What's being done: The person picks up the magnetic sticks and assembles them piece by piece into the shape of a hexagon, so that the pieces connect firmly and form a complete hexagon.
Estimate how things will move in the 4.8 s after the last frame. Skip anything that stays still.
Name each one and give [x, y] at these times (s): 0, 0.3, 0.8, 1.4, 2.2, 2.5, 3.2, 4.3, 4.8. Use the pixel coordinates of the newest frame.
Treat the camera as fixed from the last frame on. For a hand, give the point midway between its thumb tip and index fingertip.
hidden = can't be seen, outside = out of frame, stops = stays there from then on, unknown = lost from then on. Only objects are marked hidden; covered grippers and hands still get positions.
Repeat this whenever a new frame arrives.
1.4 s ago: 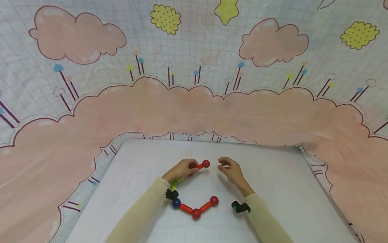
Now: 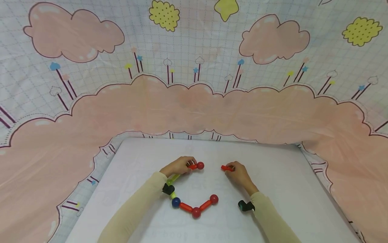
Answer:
chain of colorful magnetic sticks and balls: [176, 202] [176, 202] [176, 202] [177, 202] [176, 203] [176, 205] [193, 211] [215, 208] [215, 207]
red magnetic stick: [227, 168] [222, 170] [215, 172] [208, 173] [206, 173] [205, 174] [203, 174] [204, 171] [203, 168]
left hand: [190, 169] [190, 169] [191, 168] [192, 169] [190, 168] [189, 170] [185, 174] [198, 172] [196, 171]
right hand: [222, 170] [217, 171] [209, 174] [204, 175] [207, 191] [207, 202] [219, 189] [217, 174] [211, 172]

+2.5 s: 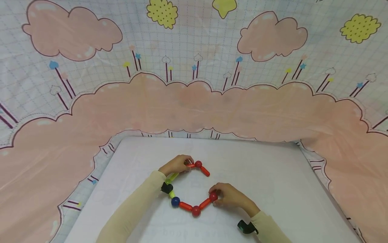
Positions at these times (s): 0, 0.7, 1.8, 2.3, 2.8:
chain of colorful magnetic sticks and balls: [176, 202] [193, 208] [214, 204] stops
left hand: [188, 167] [185, 171] [197, 170] [196, 168] [195, 168]
right hand: [207, 198] [219, 185] [217, 171] [210, 169] [210, 169]

